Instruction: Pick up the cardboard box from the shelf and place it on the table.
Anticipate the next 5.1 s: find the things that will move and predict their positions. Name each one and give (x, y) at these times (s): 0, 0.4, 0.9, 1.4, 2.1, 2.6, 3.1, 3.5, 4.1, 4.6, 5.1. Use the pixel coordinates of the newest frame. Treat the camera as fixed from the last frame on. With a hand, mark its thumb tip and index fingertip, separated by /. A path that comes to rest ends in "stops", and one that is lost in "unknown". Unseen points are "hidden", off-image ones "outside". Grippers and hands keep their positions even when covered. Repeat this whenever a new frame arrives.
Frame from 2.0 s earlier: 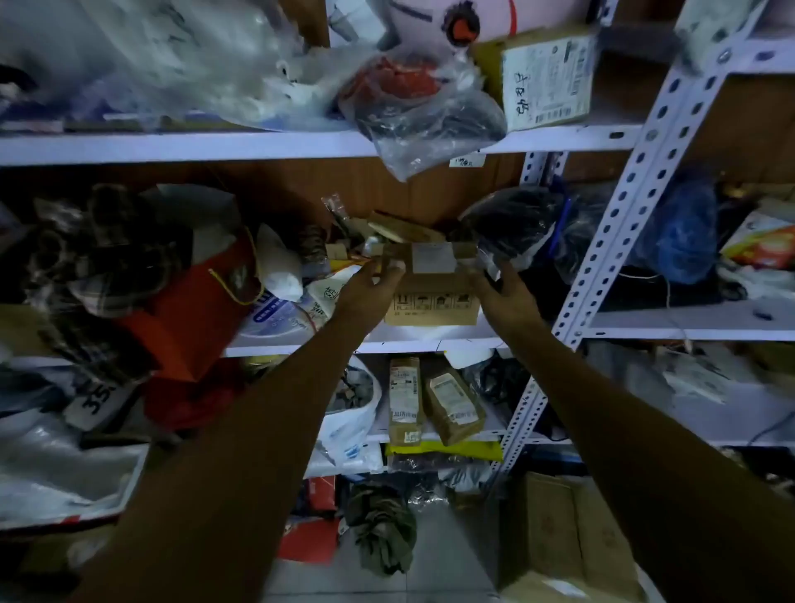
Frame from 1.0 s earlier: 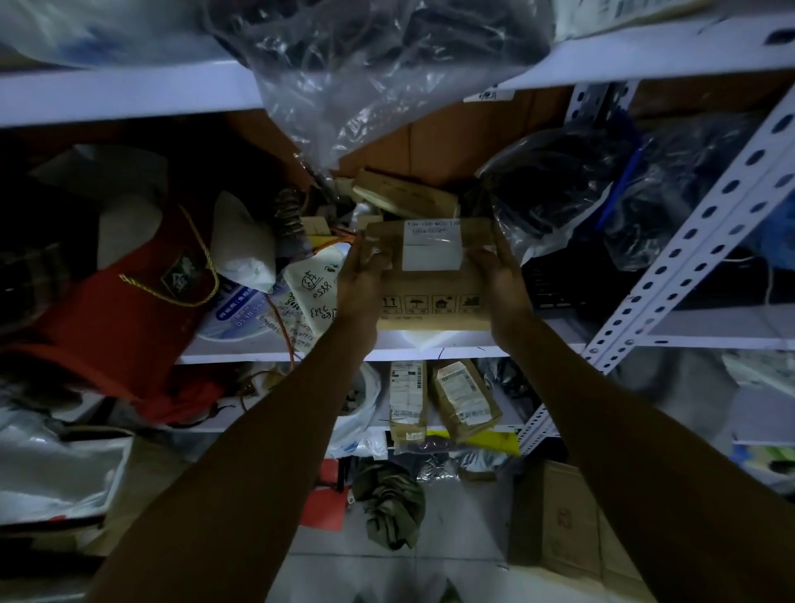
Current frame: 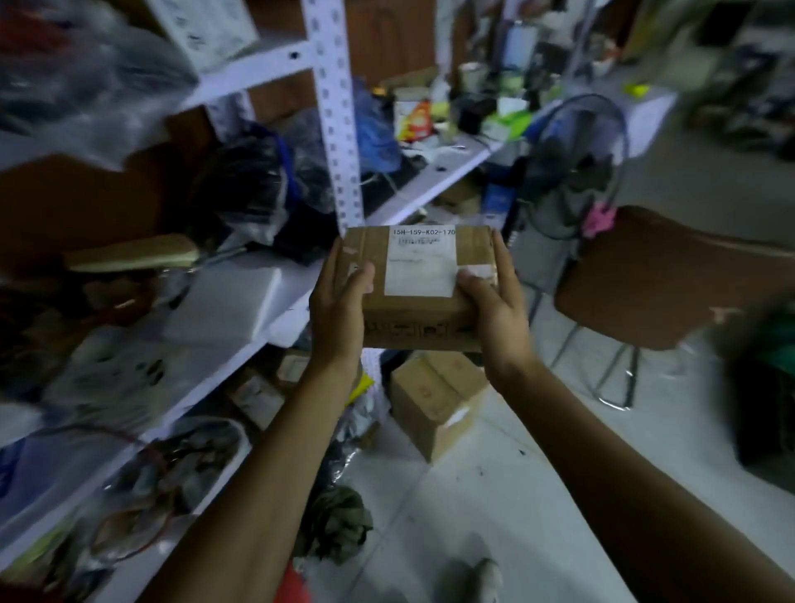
taped cardboard box with white label: (419, 286) (712, 358) outside outside outside outside outside hidden hidden outside outside
left hand: (363, 268)/(350, 241) (672, 319)/(660, 295) outside outside outside outside outside unknown
right hand: (462, 273)/(491, 229) outside outside outside outside unknown

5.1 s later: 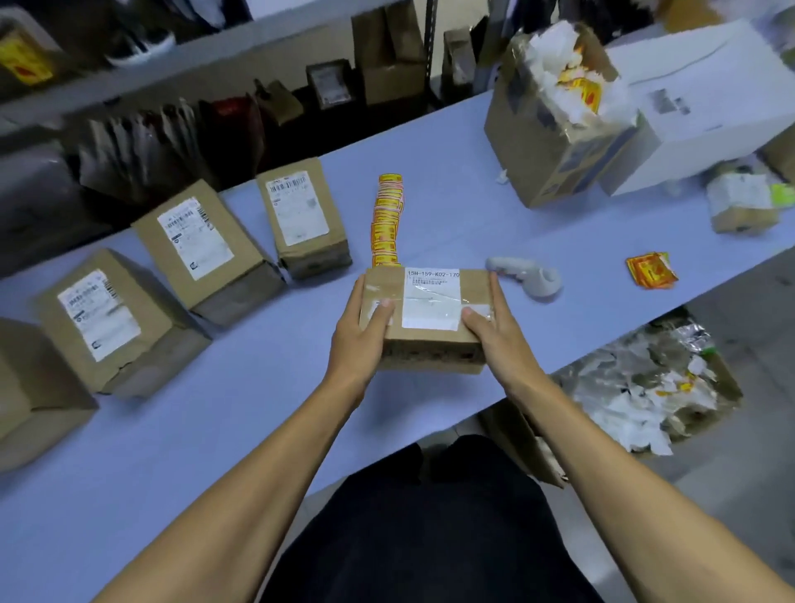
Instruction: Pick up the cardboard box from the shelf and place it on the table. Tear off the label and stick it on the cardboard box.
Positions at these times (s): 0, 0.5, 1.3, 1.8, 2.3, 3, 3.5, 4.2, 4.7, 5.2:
taped cardboard box with white label: (427, 316) (392, 321) (361, 333) stops
yellow and red fragile sticker: (385, 259) (385, 259) (385, 259) (385, 259) (391, 273) (370, 272) (340, 265) (333, 259) (327, 271) (341, 274)
left hand: (383, 298)/(366, 271) (350, 330)/(321, 316) (322, 332)/(283, 307) (386, 314)/(357, 284) (384, 312)/(356, 281) (357, 264)/(366, 265) (320, 266)/(329, 266) (313, 275)/(320, 275) (319, 268)/(325, 267) (326, 263)/(335, 264)
right hand: (462, 308)/(486, 270) (421, 308)/(432, 265) (388, 305)/(387, 269) (399, 286)/(393, 257) (390, 287)/(394, 260) (372, 294)/(362, 250) (351, 263)/(349, 265) (333, 266)/(324, 249) (329, 271)/(313, 258) (339, 257)/(329, 259)

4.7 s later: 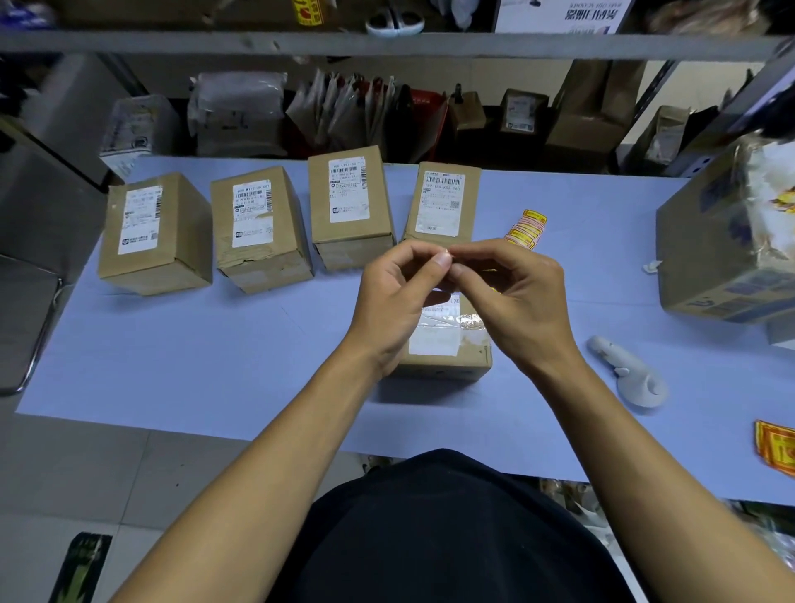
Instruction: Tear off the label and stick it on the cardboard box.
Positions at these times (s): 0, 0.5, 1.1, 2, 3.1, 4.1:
yellow and red fragile sticker: (450, 265) (461, 273) (493, 256) (520, 261) (504, 264) (474, 309)
white sticker backing paper: hidden hidden (470, 266) (498, 321) (471, 294) (459, 291)
left hand: (446, 258)/(453, 259) (455, 257)/(462, 262) (449, 279)/(458, 284) (505, 304)/(500, 315) (486, 253)/(494, 267) (469, 319)/(459, 310)
right hand: (454, 265)/(448, 247) (469, 257)/(460, 254) (515, 249)/(504, 248) (544, 246)/(536, 250) (518, 261)/(514, 260) (493, 305)/(492, 313)

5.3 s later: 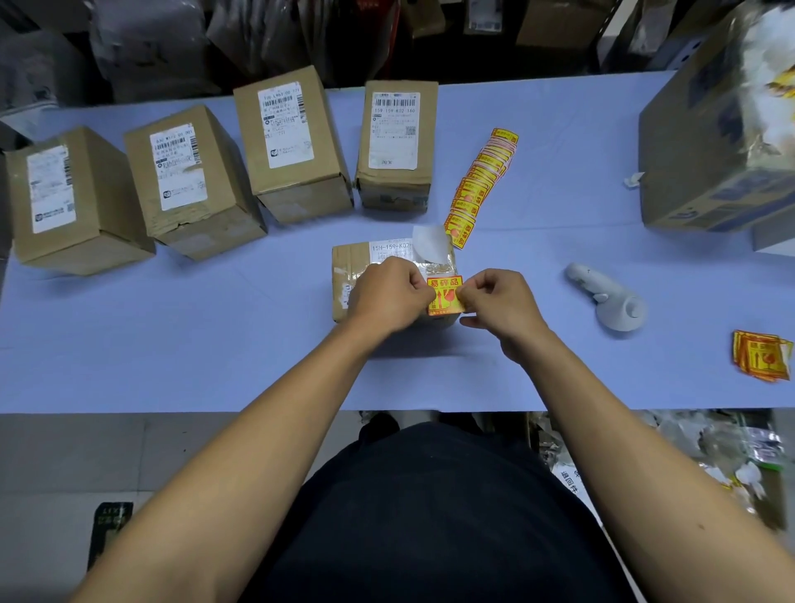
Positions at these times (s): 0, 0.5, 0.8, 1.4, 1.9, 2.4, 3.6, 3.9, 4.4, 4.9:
taped cardboard box with white label: (394, 283) (394, 283) (394, 283) (394, 283) (394, 283) (392, 279) (583, 192) (581, 192) (584, 190) (588, 189)
yellow and red fragile sticker: (445, 296) (444, 294) (444, 294) (444, 294) (444, 294) (438, 295) (628, 210) (626, 209) (627, 207) (640, 201)
white sticker backing paper: (430, 242) (430, 242) (430, 242) (427, 239) (486, 280) hidden (486, 291) stops
left hand: (420, 291)/(417, 304) (415, 292)/(394, 268) (413, 292)/(395, 253) (382, 275)/(371, 248) (381, 279)/(371, 252) (351, 259)/(316, 253) (558, 157)/(550, 167) (558, 158)/(548, 167) (555, 156)/(538, 137) (419, 173)/(411, 127)
right hand: (461, 290)/(459, 297) (448, 267)/(465, 273) (427, 297)/(441, 283) (438, 225)/(431, 232) (491, 270)/(490, 275) (436, 249)/(449, 234) (634, 174)/(618, 175) (631, 172)/(617, 176) (637, 166)/(661, 146) (489, 170)/(497, 133)

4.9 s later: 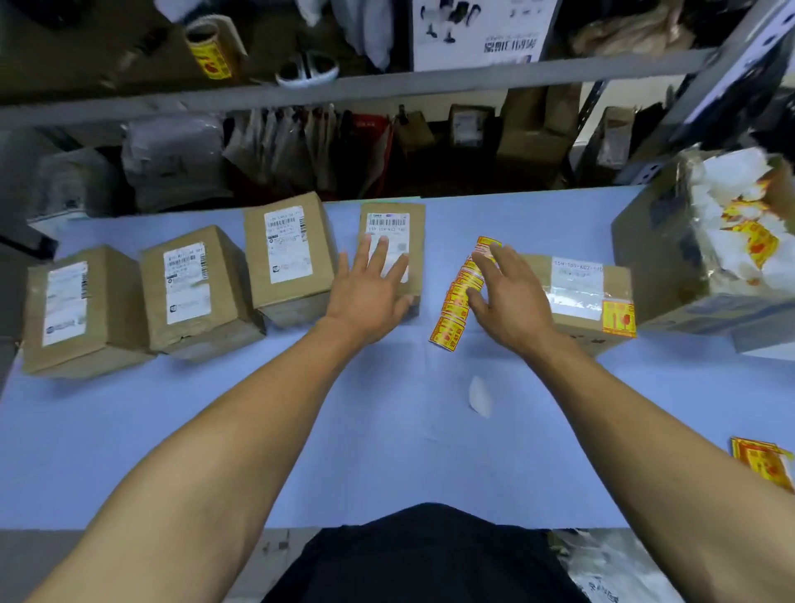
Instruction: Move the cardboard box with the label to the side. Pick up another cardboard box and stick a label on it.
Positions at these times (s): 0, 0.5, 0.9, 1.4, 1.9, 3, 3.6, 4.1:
small cardboard box with barcode label: (390, 255) (390, 255) (390, 255) (392, 253) (397, 303) (375, 384) stops
left hand: (409, 294)/(401, 251) (402, 276)/(391, 236) (393, 254)/(369, 219) (387, 236)/(387, 240) (389, 288)/(390, 289) (385, 376)/(377, 333) (383, 374)/(375, 332) (382, 370)/(376, 331)
right hand: (474, 292)/(480, 258) (413, 271)/(422, 240) (408, 264)/(427, 231) (404, 240)/(406, 237) (410, 294)/(408, 285) (444, 357)/(452, 334) (450, 342)/(455, 336) (448, 357)/(450, 354)

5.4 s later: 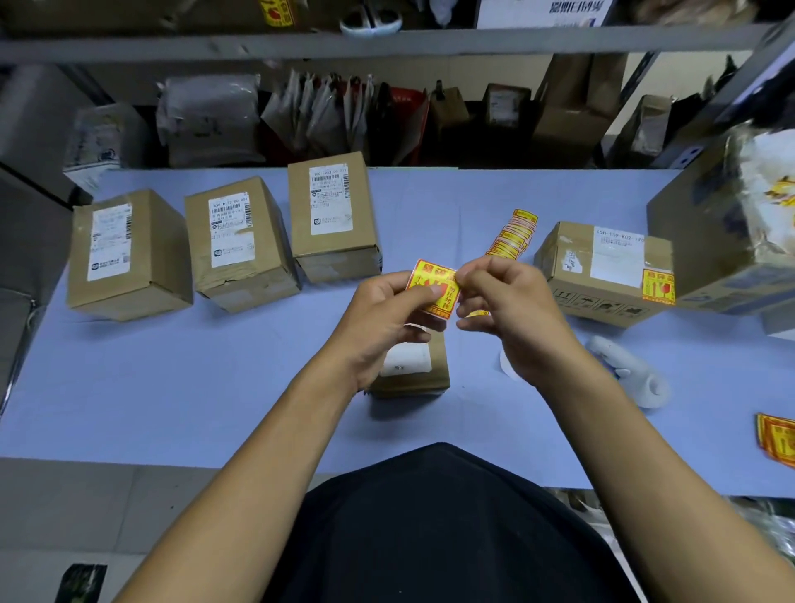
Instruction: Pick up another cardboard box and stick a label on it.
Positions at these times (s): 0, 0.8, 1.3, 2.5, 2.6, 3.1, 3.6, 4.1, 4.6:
yellow and red fragile sticker: (434, 288) (414, 263) (412, 267) (445, 279) (446, 278) (459, 276) (458, 278) stops
left hand: (438, 290)/(450, 291) (421, 264)/(431, 269) (419, 267)/(429, 271) (437, 282)/(444, 280) (444, 282)/(446, 283) (449, 282)/(456, 263) (448, 280)/(453, 267) (448, 278)/(455, 265) (431, 275)/(436, 280)
right hand: (459, 277)/(454, 282) (442, 275)/(435, 279) (444, 277)/(437, 281) (449, 277)/(446, 284) (447, 277)/(447, 286) (462, 275)/(454, 281) (460, 269)/(454, 276) (456, 268)/(453, 279) (472, 283)/(468, 293)

